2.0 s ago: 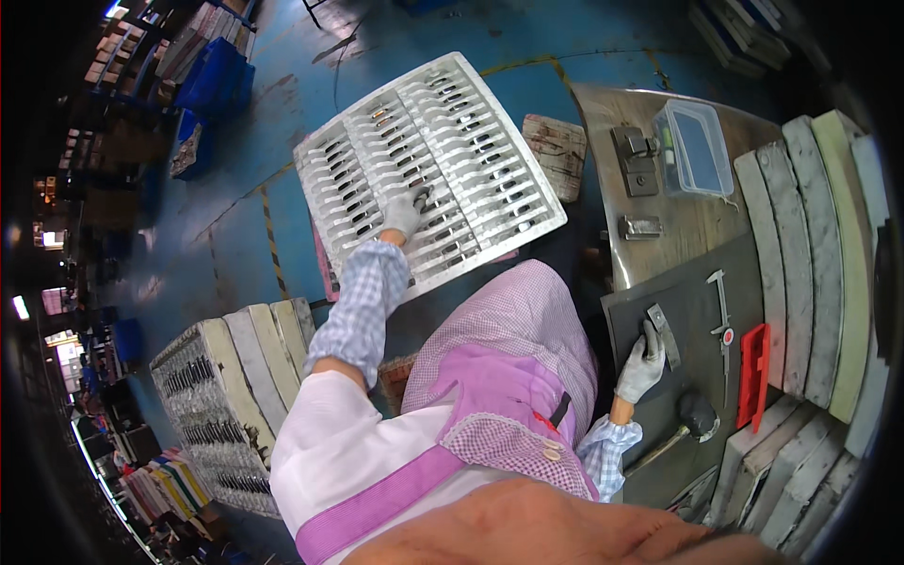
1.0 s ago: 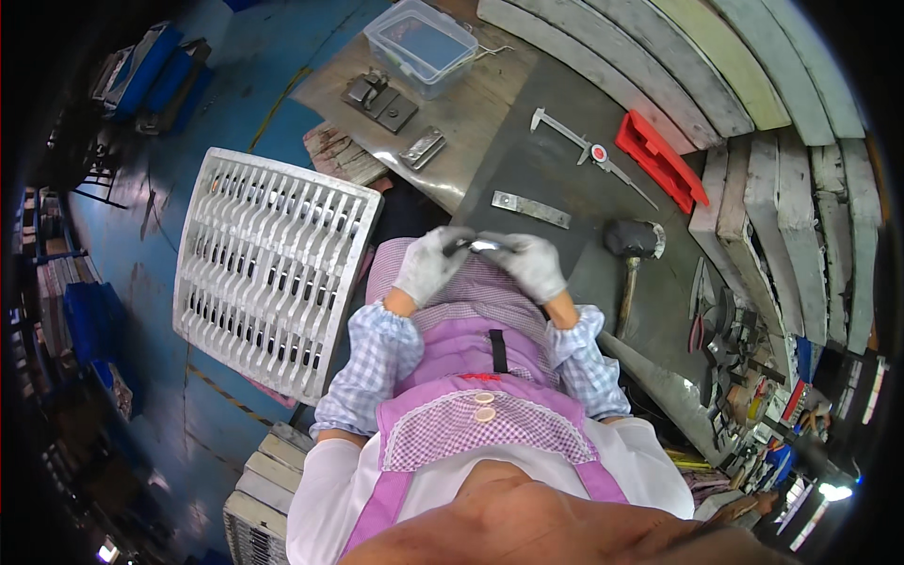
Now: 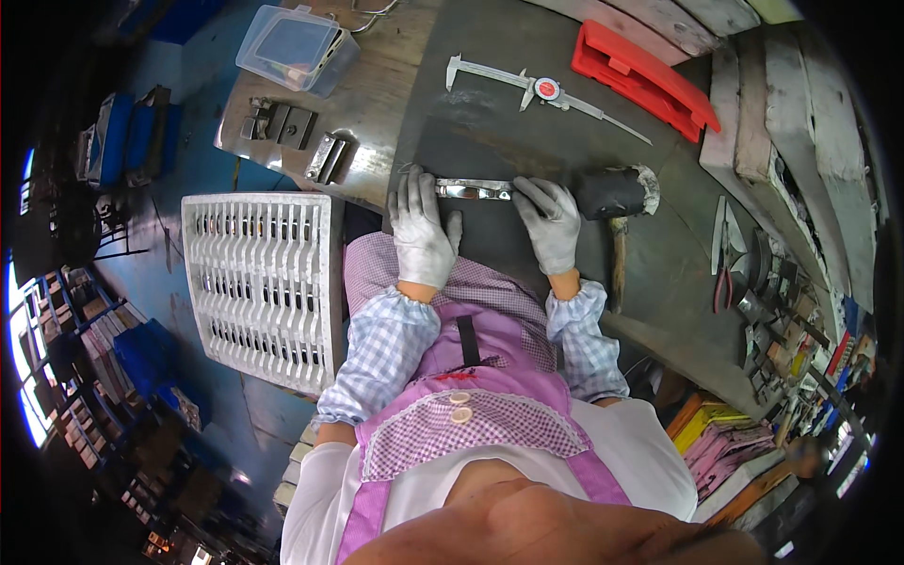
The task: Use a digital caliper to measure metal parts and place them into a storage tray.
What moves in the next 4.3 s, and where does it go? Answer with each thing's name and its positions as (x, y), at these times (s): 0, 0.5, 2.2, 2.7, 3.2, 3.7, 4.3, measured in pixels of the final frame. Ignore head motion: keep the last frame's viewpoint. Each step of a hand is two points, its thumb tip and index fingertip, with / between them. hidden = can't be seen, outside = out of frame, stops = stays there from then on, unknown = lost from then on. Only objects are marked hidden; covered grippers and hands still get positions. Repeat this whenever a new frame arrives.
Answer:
shiny metal handle part: hidden hidden (454, 188) (442, 188) (468, 190) (470, 187) (278, 290)
left hand: (459, 213)/(426, 172) (468, 214)/(426, 170) (413, 224)/(405, 201) (428, 206)/(403, 172) (455, 211)/(422, 175) (456, 208)/(426, 171) (283, 283)/(278, 278)
right hand: (516, 200)/(513, 187) (510, 201)/(512, 182) (454, 197)/(453, 187) (453, 187)/(461, 182) (512, 195)/(511, 181) (509, 201)/(513, 175) (471, 194)/(460, 175)

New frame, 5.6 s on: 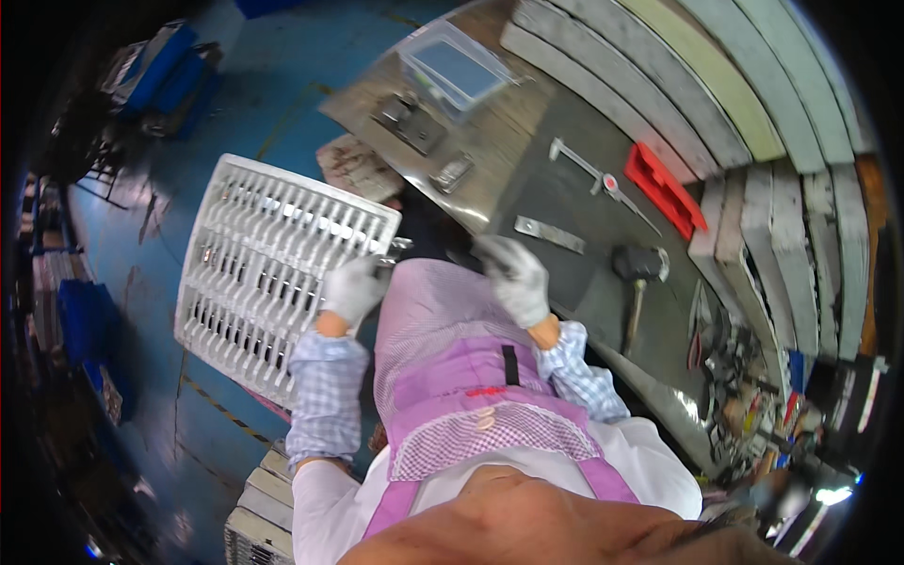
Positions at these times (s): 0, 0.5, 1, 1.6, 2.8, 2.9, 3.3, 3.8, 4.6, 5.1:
shiny metal handle part: (386, 260) (538, 234) (541, 240) (545, 240) hidden hidden hidden hidden hidden hidden
shiny metal handle part: hidden hidden hidden hidden (247, 276) (241, 277) (498, 267) (542, 239) (536, 244) (240, 271)
left hand: (380, 267)/(374, 259) (500, 254)/(496, 233) (521, 257)/(518, 218) (523, 251)/(522, 213) (251, 276)/(245, 273) (248, 269)/(240, 265) (485, 280)/(484, 265) (517, 251)/(522, 220) (531, 268)/(525, 233) (245, 268)/(242, 262)
right hand: (489, 266)/(480, 248) (550, 236)/(546, 229) (566, 258)/(570, 248) (570, 257)/(582, 232) (525, 256)/(513, 239) (518, 254)/(509, 240) (504, 270)/(498, 257) (564, 245)/(562, 237) (547, 262)/(543, 240) (525, 252)/(515, 236)

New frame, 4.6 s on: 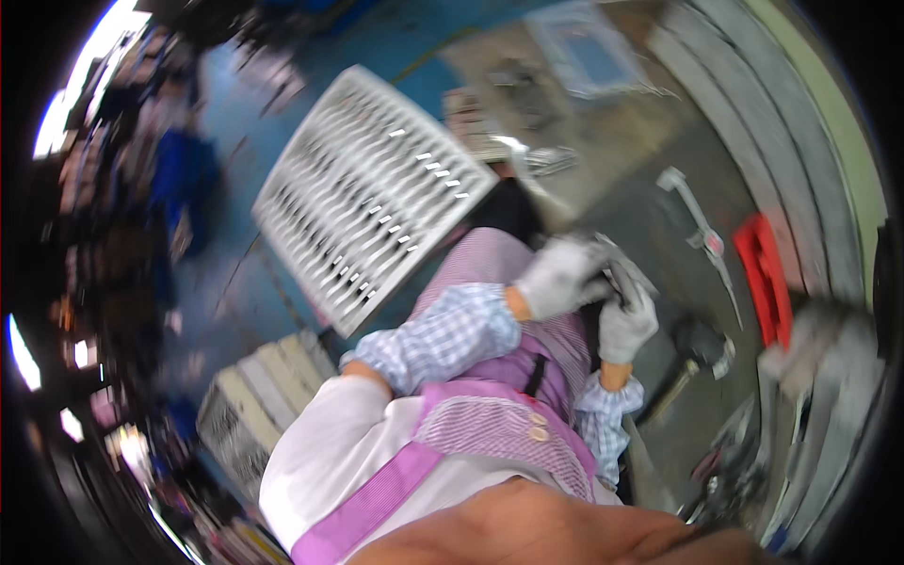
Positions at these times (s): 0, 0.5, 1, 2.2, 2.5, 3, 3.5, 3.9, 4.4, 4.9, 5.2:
shiny metal handle part: (610, 268) (335, 174) hidden hidden hidden hidden hidden hidden hidden hidden hidden
shiny metal handle part: hidden hidden (328, 174) (617, 269) (620, 269) (376, 193) (340, 154) hidden hidden hidden hidden
shiny metal handle part: hidden hidden hidden hidden hidden hidden hidden (328, 161) (563, 269) (606, 251) (617, 267)
left hand: (594, 290)/(604, 253) (340, 173)/(341, 167) (338, 169)/(336, 167) (590, 277)/(602, 234) (592, 280)/(604, 237) (381, 199)/(384, 186) (339, 156)/(344, 153) (332, 152)/(329, 154) (545, 268)/(554, 260) (579, 247)/(591, 223) (587, 271)/(601, 235)
right hand: (614, 292)/(618, 268) (600, 271)/(596, 250) (594, 271)/(587, 249) (635, 299)/(643, 291) (633, 302)/(651, 286) (602, 269)/(601, 254) (617, 272)/(615, 254) (602, 266)/(599, 251) (556, 277)/(569, 263) (621, 263)/(622, 260) (639, 295)/(644, 285)

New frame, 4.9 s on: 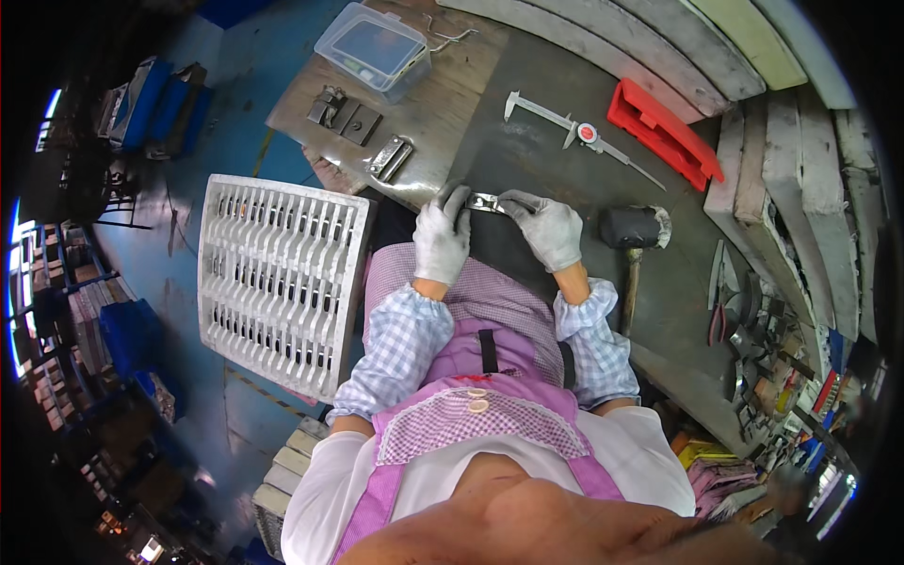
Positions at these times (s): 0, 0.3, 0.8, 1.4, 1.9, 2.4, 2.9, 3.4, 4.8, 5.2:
black rubber mallet: (634, 236) (634, 236) (634, 236) (630, 226) (628, 241) (651, 228) stops
shiny metal handle part: (490, 203) (510, 211) (508, 209) (515, 209) (515, 209) (506, 214) (389, 243) (238, 262) hidden hidden
left hand: (465, 215)/(461, 188) (486, 230)/(478, 193) (483, 226)/(472, 190) (487, 227)/(478, 190) (487, 230)/(475, 189) (484, 231)/(473, 193) (384, 258)/(387, 235) (237, 264)/(237, 255) (473, 219)/(466, 188) (482, 226)/(472, 188)
right hand: (508, 206)/(510, 202) (546, 222)/(544, 211) (544, 221)/(546, 209) (614, 244)/(635, 243) (630, 266)/(641, 250) (539, 234)/(542, 215) (486, 221)/(475, 209) (507, 216)/(486, 202) (512, 199)/(510, 197) (519, 209)/(516, 202)

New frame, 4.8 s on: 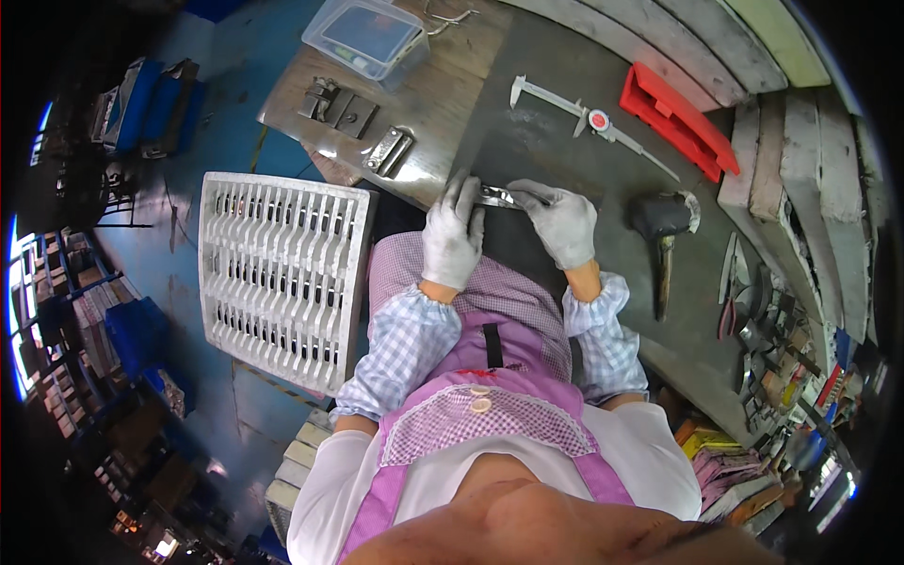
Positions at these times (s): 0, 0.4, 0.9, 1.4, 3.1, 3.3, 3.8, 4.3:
shiny metal handle part: (501, 196) (501, 199) (512, 202) (458, 226) hidden hidden hidden hidden
shiny metal handle part: hidden hidden hidden hidden (465, 241) (513, 197) stops
left hand: (479, 212)/(471, 180) (489, 218)/(477, 180) (495, 218)/(478, 180) (440, 246)/(438, 216) (445, 254)/(446, 240) (456, 218)/(454, 200) (497, 223)/(484, 184) (504, 224)/(492, 183)
right hand: (520, 192)/(518, 189) (528, 201)/(525, 194) (545, 224)/(548, 202) (496, 222)/(484, 205) (460, 246)/(462, 226) (522, 198)/(524, 191) (554, 218)/(555, 205) (547, 214)/(550, 194)

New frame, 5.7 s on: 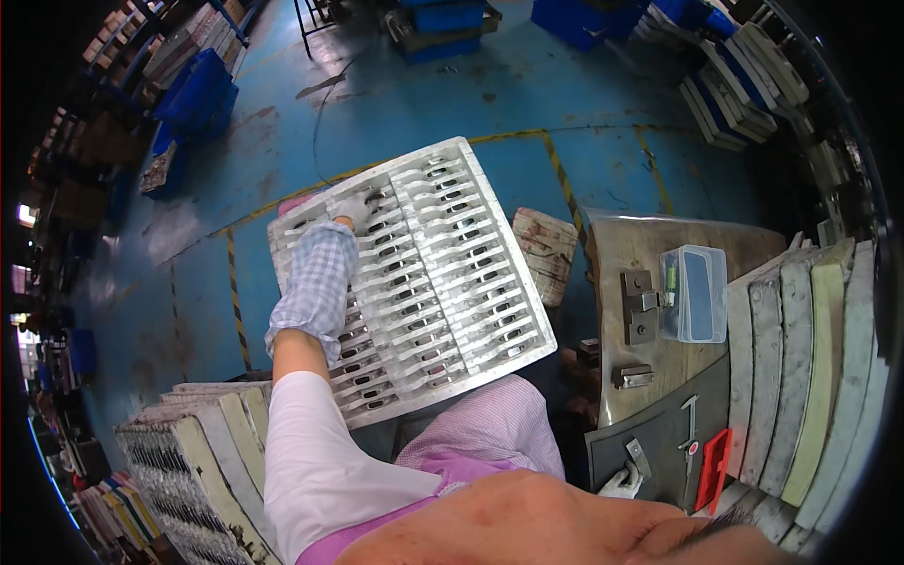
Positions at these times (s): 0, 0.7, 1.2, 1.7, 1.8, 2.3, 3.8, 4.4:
shiny metal handle part: hidden (363, 187) (426, 237) (635, 454) (632, 449) (625, 451) (610, 447) (367, 182)
left hand: (378, 201)/(379, 192) (355, 182)/(345, 171) (423, 243)/(426, 229) (594, 452)/(608, 440) (596, 445)/(611, 432) (599, 451)/(626, 428) (597, 457)/(612, 433) (366, 185)/(371, 178)
right hand: (625, 472)/(628, 465) (622, 473)/(626, 467) (618, 464)/(622, 459) (633, 463)/(633, 453) (636, 458)/(634, 450) (627, 471)/(636, 466) (628, 458)/(640, 444) (641, 449)/(650, 442)

